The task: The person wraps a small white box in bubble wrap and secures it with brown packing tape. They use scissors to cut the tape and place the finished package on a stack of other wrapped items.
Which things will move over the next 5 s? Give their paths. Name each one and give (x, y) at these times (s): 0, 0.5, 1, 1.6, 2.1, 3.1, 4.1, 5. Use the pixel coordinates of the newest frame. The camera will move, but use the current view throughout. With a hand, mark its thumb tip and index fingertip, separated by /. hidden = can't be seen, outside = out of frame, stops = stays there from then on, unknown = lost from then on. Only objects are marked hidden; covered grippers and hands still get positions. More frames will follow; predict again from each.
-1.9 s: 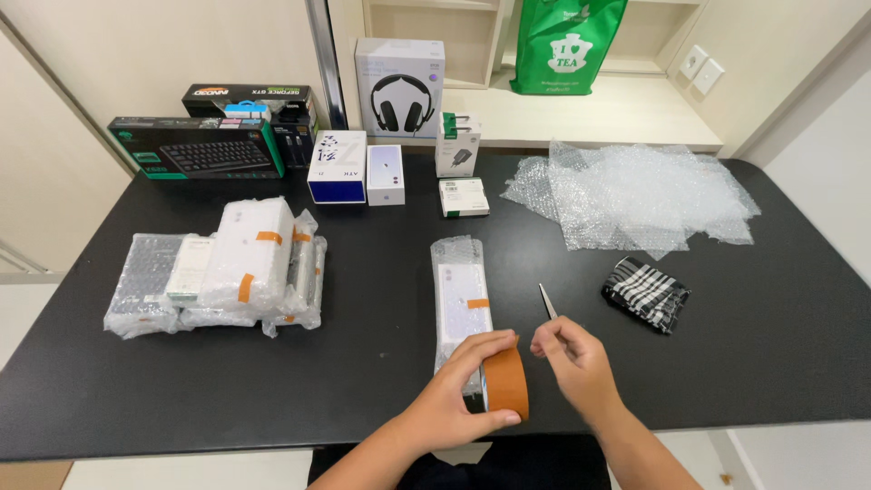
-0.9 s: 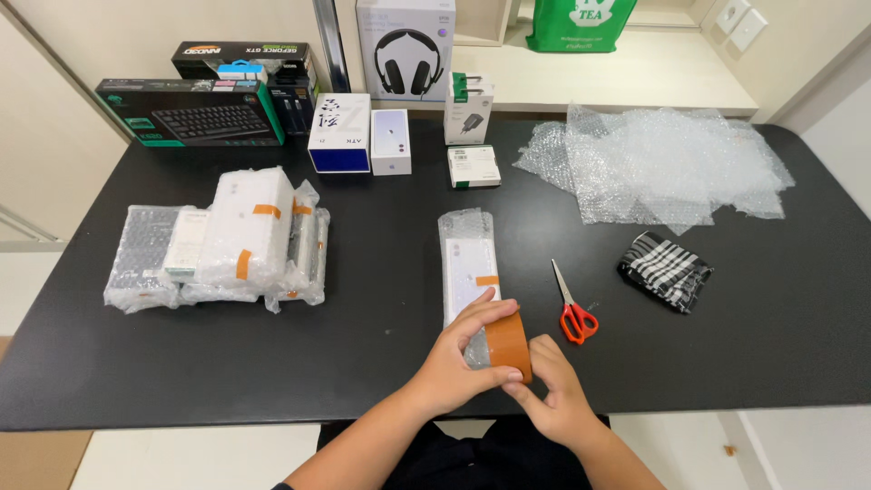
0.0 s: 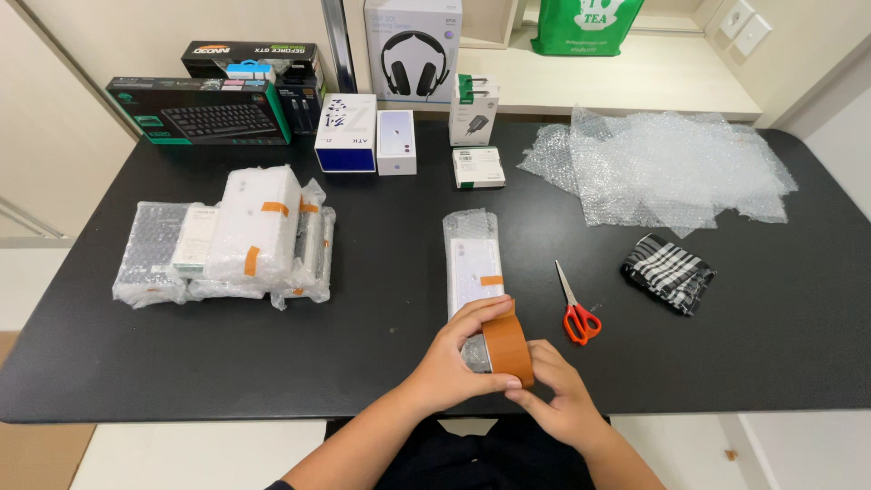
brown packing tape roll: (501, 351) (492, 351) (494, 358) (495, 359) (508, 378) (511, 384) (511, 390) (410, 333)
red-handled scissors: (573, 306) (572, 304) (583, 324) (583, 338) (590, 347) (588, 345) (592, 353) (608, 305)
left hand: (518, 382)/(512, 305) (503, 377)/(496, 304) (502, 383)/(501, 308) (499, 378)/(506, 312) (510, 398)/(522, 333) (511, 402)/(527, 339) (513, 408)/(531, 341) (426, 362)/(426, 315)
right hand: (505, 390)/(500, 376) (575, 321)/(578, 316) (595, 338)/(591, 334) (595, 368)/(579, 341) (609, 376)/(583, 351) (603, 364)/(580, 355) (608, 365)/(586, 358) (600, 317)/(607, 309)

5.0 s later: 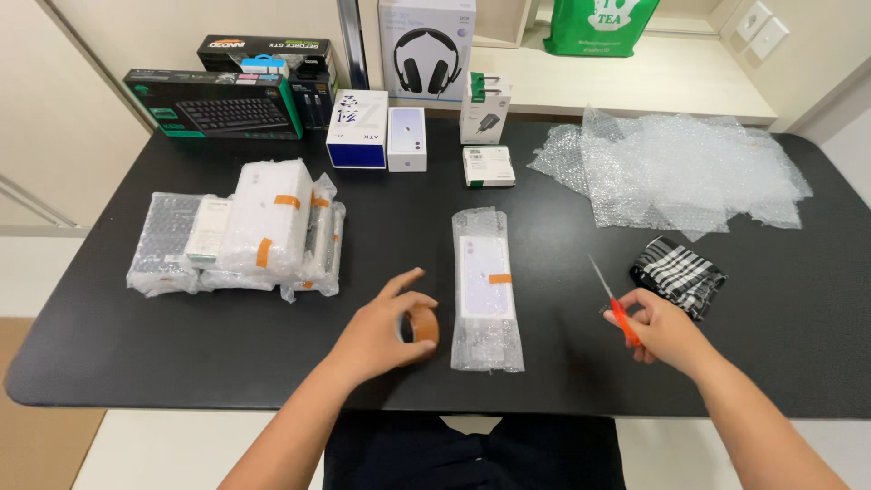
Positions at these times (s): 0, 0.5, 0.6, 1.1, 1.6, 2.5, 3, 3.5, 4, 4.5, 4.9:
brown packing tape roll: (416, 327) (386, 326) (384, 326) (376, 326) stops
red-handled scissors: (615, 305) (584, 314) (585, 312) (580, 311) (590, 307) stops
white phone box in bubble wrap: (485, 283) (485, 283) (485, 283) (485, 283) (485, 283) (484, 280) (483, 282) (487, 300) (489, 311) stops
short strip of brown tape: hidden hidden hidden (486, 306) (510, 331) (571, 259) (542, 224) (520, 214) (519, 225) (510, 227) (512, 228)
left hand: (432, 356)/(433, 309) (402, 347)/(404, 314) (406, 342)/(407, 306) (425, 321)/(463, 271) (454, 374)/(487, 296) (478, 281)/(472, 260) (466, 236)/(439, 234) (472, 250)/(446, 237) (481, 251)/(464, 244) (481, 251)/(472, 248) (482, 250)/(472, 250)
right hand: (607, 316)/(614, 309) (580, 332)/(591, 322) (580, 332)/(591, 321) (581, 316)/(585, 306) (533, 338)/(535, 328) (584, 269)/(577, 271) (554, 238)/(551, 240) (501, 237)/(526, 226) (497, 250)/(524, 236) stops

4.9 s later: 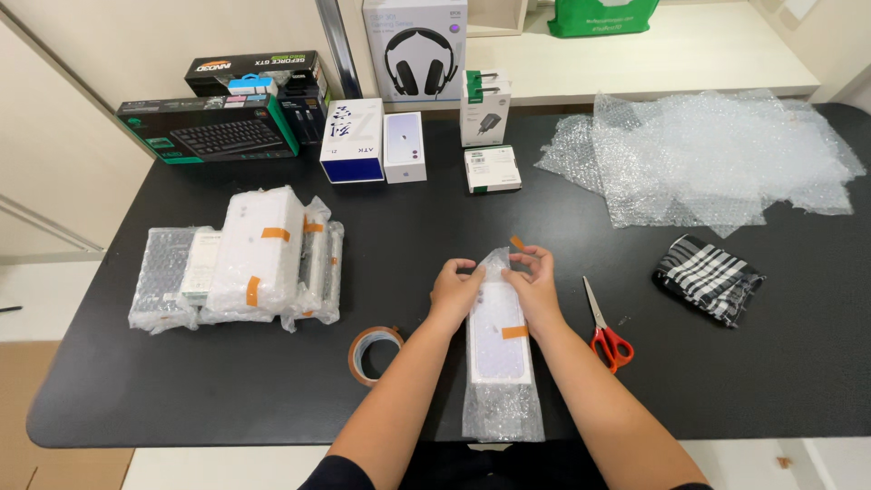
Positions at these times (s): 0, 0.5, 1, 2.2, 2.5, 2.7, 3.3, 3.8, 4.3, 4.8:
white phone box in bubble wrap: (499, 338) (498, 344) (498, 344) (500, 347) (501, 348) (501, 348) (517, 348) (514, 351) (519, 352) (521, 349)
short strip of brown tape: (516, 242) (510, 256) (510, 251) (510, 249) (503, 243) (499, 243) (471, 257) (469, 267) (481, 266) (455, 256)
left hand: (484, 269)/(475, 267) (487, 278)/(468, 267) (494, 287)/(469, 276) (484, 271)/(485, 272) (478, 270)/(485, 275) (474, 264)/(485, 276) (472, 302)/(469, 286) stops
right hand: (501, 273)/(523, 249) (499, 279)/(513, 259) (501, 279)/(515, 256) (497, 277)/(517, 251) (500, 279)/(512, 248) (502, 275)/(507, 248) (485, 254)/(487, 255) (475, 261)/(482, 266) (477, 252)/(488, 254) (454, 248)/(463, 252)

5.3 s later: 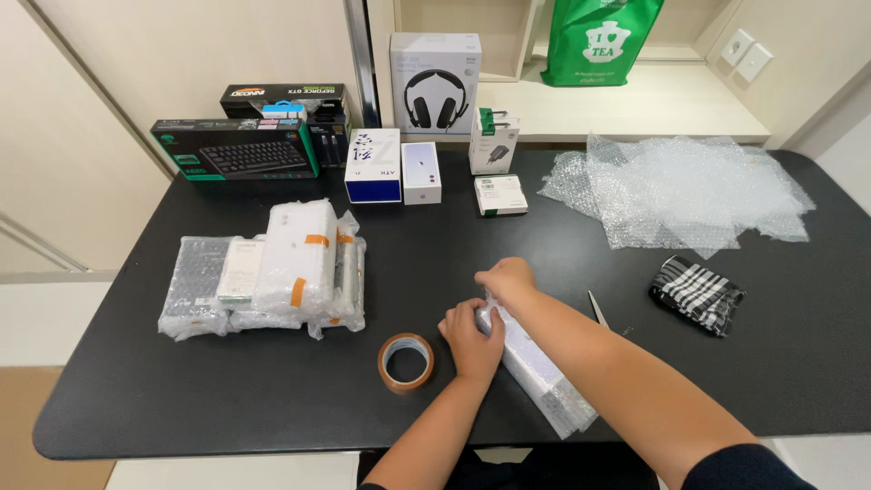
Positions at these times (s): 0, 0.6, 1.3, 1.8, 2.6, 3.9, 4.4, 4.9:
white phone box in bubble wrap: (533, 363) (533, 366) (530, 368) (535, 366) (553, 363) (582, 340) (551, 334) (545, 333)
left hand: (492, 312)/(484, 309) (496, 316)/(470, 292) (498, 316)/(476, 305) (500, 316)/(489, 307) (501, 315)/(492, 313) (509, 317)/(504, 308) (488, 362)/(492, 342) (425, 385)/(410, 377)
right hand: (474, 277)/(488, 282) (475, 282)/(490, 287) (492, 289)/(494, 283) (497, 288)/(502, 284) (503, 309)/(523, 312) (604, 387)/(594, 380) (575, 366)/(548, 358) (587, 376)/(570, 367)

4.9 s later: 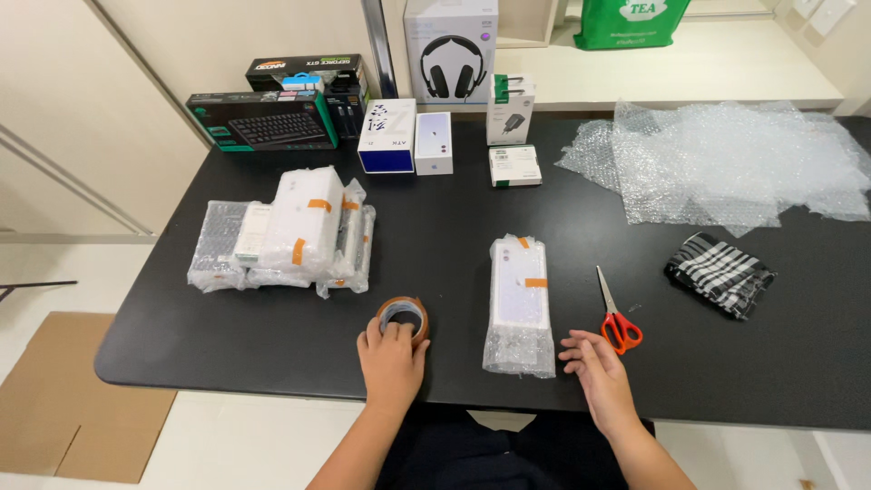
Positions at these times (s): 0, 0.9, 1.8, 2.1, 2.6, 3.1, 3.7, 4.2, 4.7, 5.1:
brown packing tape roll: (401, 321) (505, 338) (508, 351) (518, 368) (518, 386) (516, 379) (500, 376) (508, 394) (517, 409) (518, 415)
red-handled scissors: (612, 314) (612, 314) (612, 314) (612, 314) (612, 314) (612, 314) (618, 321) (640, 366) (623, 376) (609, 378)
left hand: (424, 342)/(409, 333) (506, 380)/(498, 368) (525, 389)/(491, 352) (537, 407)/(536, 365) (539, 416)/(543, 363) (536, 400)/(534, 336) (516, 382)/(513, 322) (528, 408)/(529, 339) (537, 426)/(540, 351) (539, 433)/(544, 357)
right hand: (585, 343)/(570, 335) (536, 326)/(535, 328) (541, 330)/(538, 335) (537, 338)/(539, 344) (536, 350)/(528, 352) (549, 379)/(539, 396) (624, 344)/(637, 325) (649, 406)/(626, 368) (628, 410)/(617, 388) (616, 411)/(608, 389)

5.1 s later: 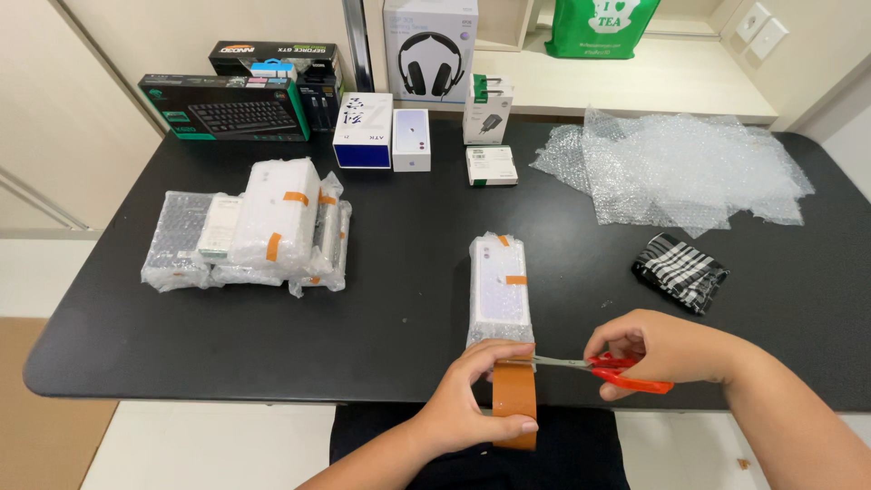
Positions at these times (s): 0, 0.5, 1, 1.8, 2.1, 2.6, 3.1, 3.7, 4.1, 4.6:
brown packing tape roll: (513, 404) (509, 408) (508, 407) (506, 401) (421, 313) (394, 310) (386, 314) stops
red-handled scissors: (596, 366) (583, 363) (582, 361) (594, 362) (601, 314) (584, 317) stops
short strip of brown tape: hidden hidden hidden hidden (410, 266) (427, 286) (441, 304) (474, 311) (475, 308) (482, 288)
left hand: (533, 422)/(534, 348) (528, 425)/(532, 350) (527, 425)/(531, 350) (524, 414)/(525, 329) (437, 331)/(431, 281) (420, 324)/(411, 290) (466, 338)/(462, 317) (500, 373)/(490, 333) (492, 350)/(493, 327) (487, 330)/(503, 307)
right hand: (600, 399)/(591, 378) (590, 394)/(582, 374) (590, 392)/(582, 372) (600, 390)/(593, 373) (593, 330)/(603, 325) (578, 335)/(595, 328) (542, 336)/(540, 337) (504, 334)/(528, 324) (506, 332)/(513, 312) (511, 344)/(539, 322)

